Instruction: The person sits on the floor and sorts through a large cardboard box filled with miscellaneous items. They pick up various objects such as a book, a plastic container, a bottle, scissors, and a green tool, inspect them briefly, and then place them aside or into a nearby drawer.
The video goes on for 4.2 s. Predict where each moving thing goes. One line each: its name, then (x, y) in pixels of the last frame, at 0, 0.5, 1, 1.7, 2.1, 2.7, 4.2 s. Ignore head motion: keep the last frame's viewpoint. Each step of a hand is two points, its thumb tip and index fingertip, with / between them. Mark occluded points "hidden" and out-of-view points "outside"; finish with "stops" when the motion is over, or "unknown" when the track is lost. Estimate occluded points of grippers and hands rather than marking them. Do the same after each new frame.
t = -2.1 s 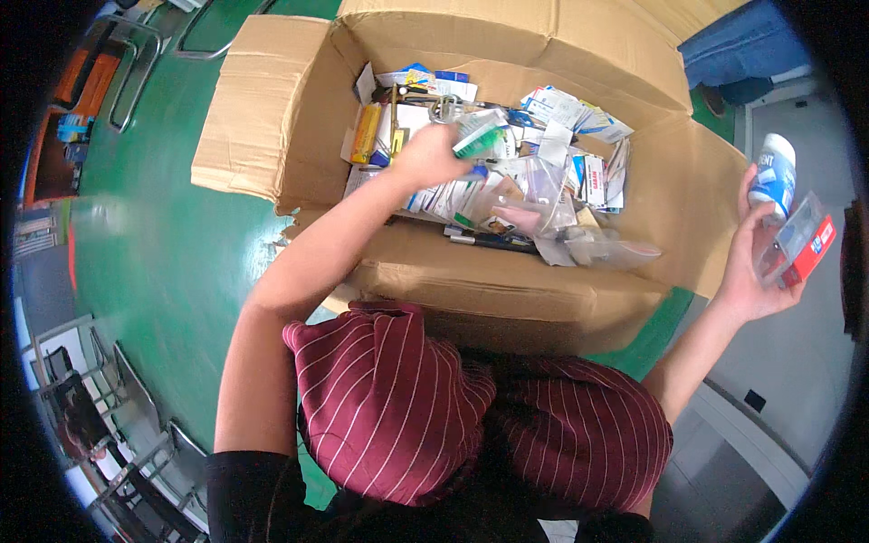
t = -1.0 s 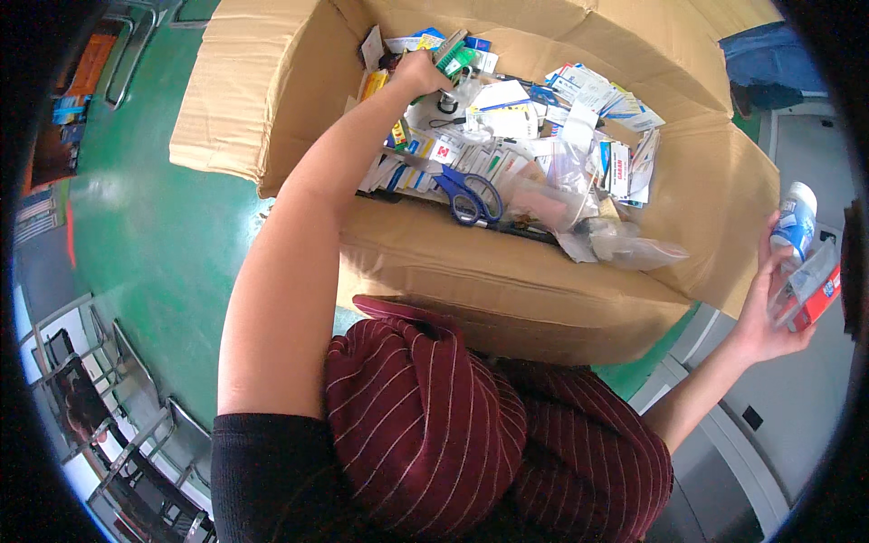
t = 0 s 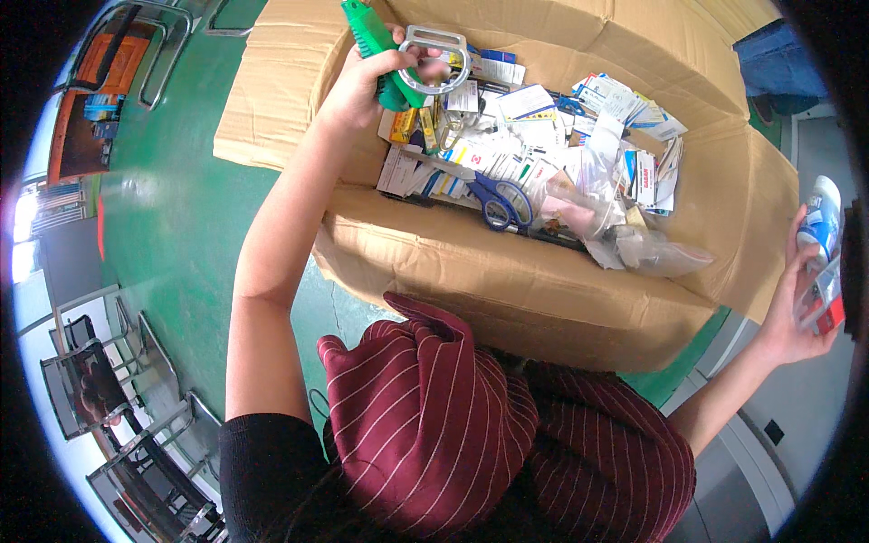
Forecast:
white bottle with blue label: (820, 217) (816, 222) (813, 230) (809, 230) (809, 254) (804, 252) (815, 237)
clear plastic case with red label: (823, 296) (822, 296) (816, 301) (816, 299) (816, 317) (812, 314) (824, 305)
bunch of green utility knives and markers: (380, 57) (431, 81) (477, 96) (488, 122) (513, 101) (506, 83) (439, 95)
left hand: (409, 57)/(402, 43) (455, 86)/(453, 81) (467, 124)/(465, 112) (457, 132)/(469, 117) (486, 89)/(501, 82) (481, 94)/(491, 75) (461, 67)/(470, 54)
right hand: (828, 327)/(829, 241) (825, 329)/(827, 246) (822, 331)/(821, 251) (822, 328)/(817, 254) (818, 342)/(818, 278) (814, 343)/(815, 276) (823, 338)/(826, 263)

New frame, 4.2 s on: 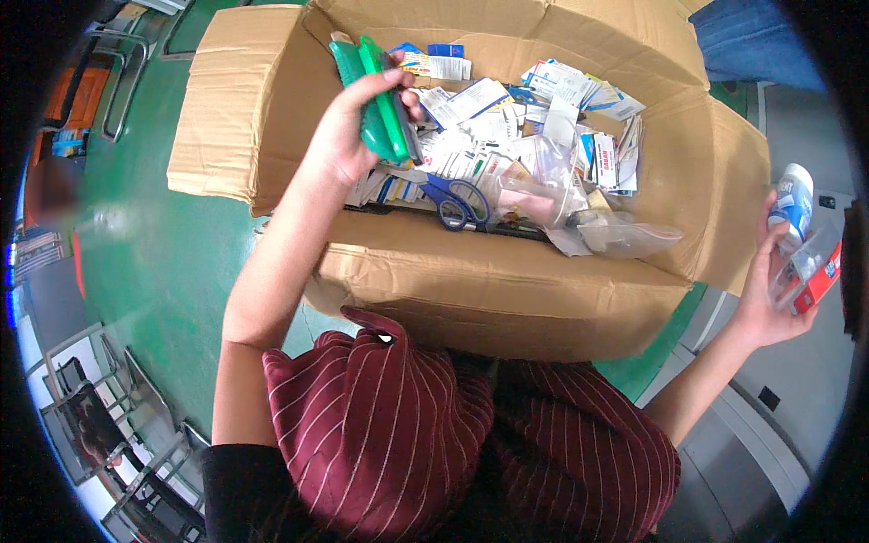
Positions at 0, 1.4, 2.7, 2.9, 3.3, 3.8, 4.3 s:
white bottle with blue label: (792, 204) (817, 214) (797, 195) (794, 192) (786, 188) (785, 195) (789, 196)
clear plastic case with red label: (808, 271) (823, 292) (812, 269) (810, 267) stops
bunch of green utility knives and markers: (376, 102) (405, 130) (442, 120) (438, 117) (384, 128) stops
left hand: (394, 70)/(406, 55) (428, 105)/(429, 103) (485, 149)/(460, 126) (483, 149)/(459, 127) (372, 90)/(387, 86) stops
right hand: (810, 306)/(806, 229) (826, 323)/(829, 227) (816, 300)/(808, 206) (814, 296)/(805, 204) (810, 285)/(802, 199) (807, 292)/(797, 205) (810, 295)/(802, 216)

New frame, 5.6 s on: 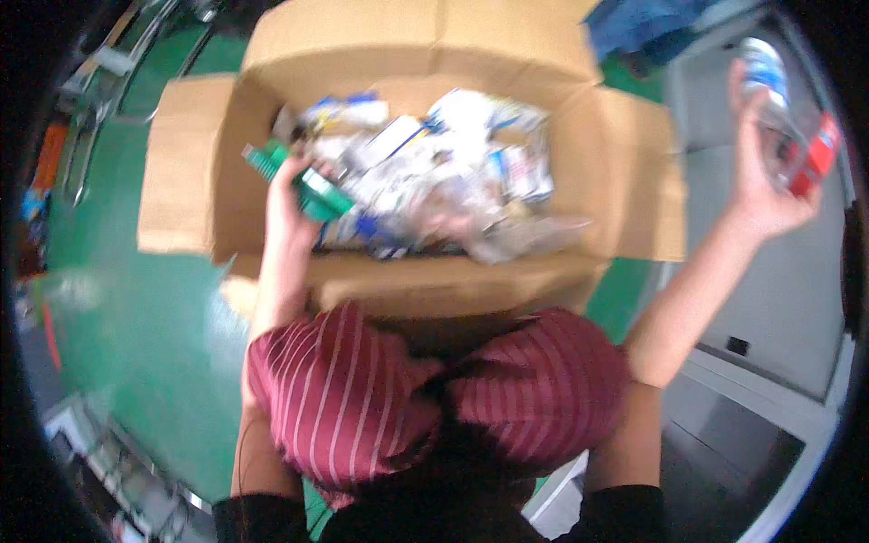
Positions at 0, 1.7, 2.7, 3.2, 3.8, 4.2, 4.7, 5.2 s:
bunch of green utility knives and markers: (301, 182) (302, 179) (309, 204) (316, 206) (446, 90) (757, 23) (735, 126) (703, 163)
black pen with clear cap: hidden hidden (403, 122) (403, 122) (525, 30) hidden hidden hidden
left hand: (305, 158)/(306, 152) (302, 153)/(311, 156) (316, 184)/(324, 184) (329, 186)/(331, 185) (476, 70)/(476, 66) unknown
right hand: (813, 189)/(783, 100) (735, 21)/(720, 7) (414, 161)/(400, 147) (458, 138)/(465, 134) (527, 77)/(515, 70) (769, 58)/(758, 39) (744, 125)/(719, 104) (713, 157)/(696, 139)

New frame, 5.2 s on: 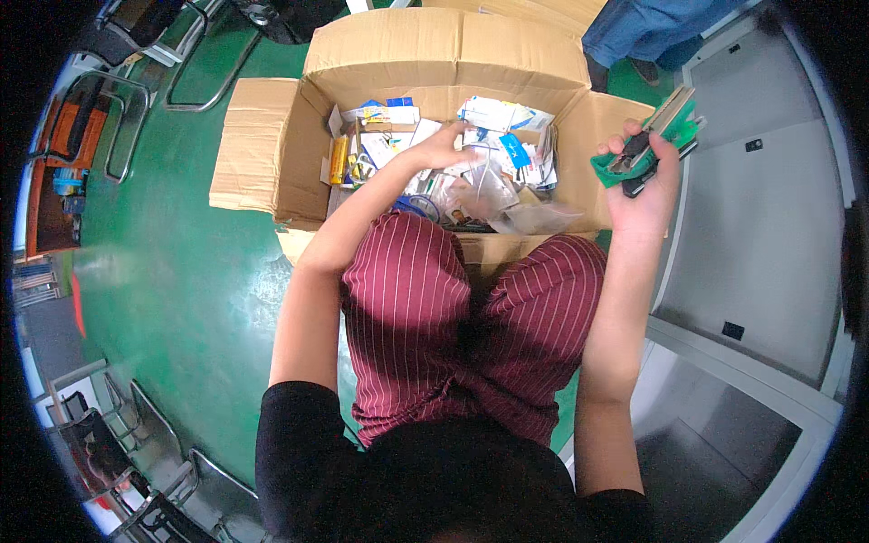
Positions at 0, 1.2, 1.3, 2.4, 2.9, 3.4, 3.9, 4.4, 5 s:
bunch of green utility knives and markers: (648, 143) (677, 178) (679, 176) (755, 58) (767, 30) (754, 22) hidden hidden hidden
left hand: (470, 154)/(478, 135) (431, 136)/(428, 130) (433, 134)/(428, 129) (630, 24)/(626, 17) (542, 96)/(546, 93) (539, 109)/(537, 96) (567, 124)/(564, 107) (542, 122)/(547, 101) (355, 229)/(351, 216)
right hand: (653, 136)/(643, 125) (690, 162)/(687, 155) (683, 162)/(682, 155) (755, 40)/(747, 30) unknown

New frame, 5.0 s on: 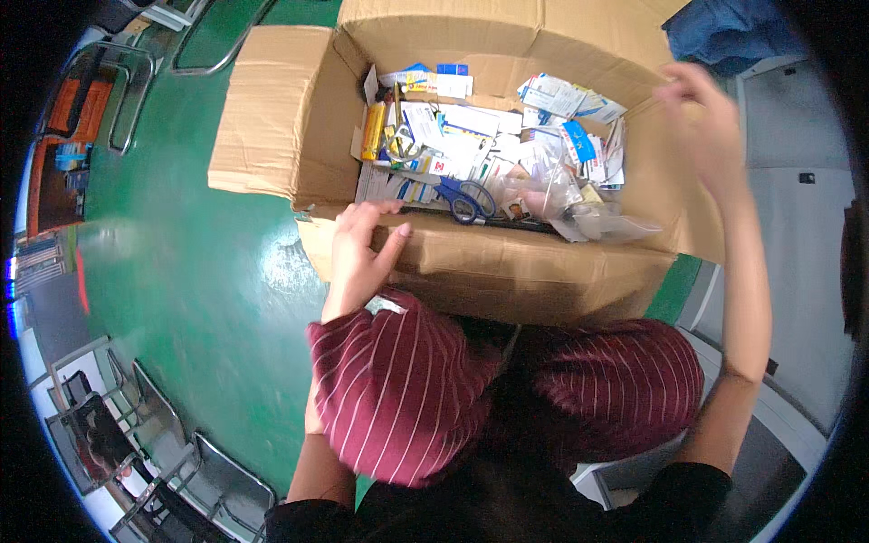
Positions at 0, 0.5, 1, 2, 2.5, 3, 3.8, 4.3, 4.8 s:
clear plastic bag with pink item: (540, 187) (525, 176) (544, 176) (541, 167) stops
long black tapered pen: (521, 225) (521, 225) (521, 225) (521, 225) (535, 228) (543, 198) (520, 138) (480, 154) (422, 158)
yellow and black highlighter: hidden hidden hidden hidden (532, 214) (570, 197) (563, 122) (482, 126) (421, 139)
left hand: (402, 228)/(397, 210) (414, 248)/(405, 235) (409, 246)/(401, 234) (408, 251)/(399, 238) (416, 237)/(407, 209) (493, 171)/(473, 186) (549, 125)/(545, 133) (477, 95)/(491, 91) (388, 83)/(408, 78)
right hand: (665, 93)/(668, 70) (522, 199)/(514, 181) (560, 177)/(555, 172) (549, 236)/(548, 226) (550, 230)/(548, 220) (566, 210)/(563, 212) (558, 111)/(543, 118) (577, 125)/(586, 121) (541, 217)/(537, 213)

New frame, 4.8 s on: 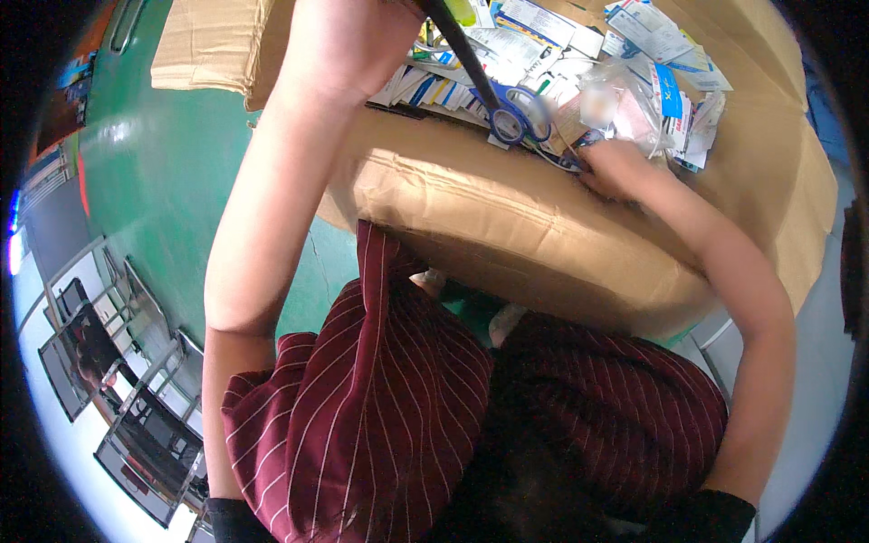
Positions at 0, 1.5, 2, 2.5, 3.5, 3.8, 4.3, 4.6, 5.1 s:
long black tapered pen: (459, 43) (494, 53) (557, 65) (522, 59) (507, 71) (483, 20) (461, 18) (402, 27) (475, 41)
yellow and black highlighter: (462, 11) (508, 55) (563, 59) (518, 17) (514, 32) (501, 18) (476, 2) outside (482, 12)
small blue staple box: hidden (642, 95) (611, 19) hidden hidden outside outside outside outside
blue utility knife: hidden hidden hidden hidden (543, 157) (623, 49) outside outside outside
left hand: outside outside/(572, 7) (635, 35)/(622, 33) outside outside outside outside outside outside
right hand: (599, 170)/(595, 163) (633, 87)/(635, 70) outside (566, 158)/(560, 157) (551, 165)/(563, 171) (642, 77)/(623, 89) (546, 66)/(535, 71) (514, 143)/(501, 141) (654, 10)/outside

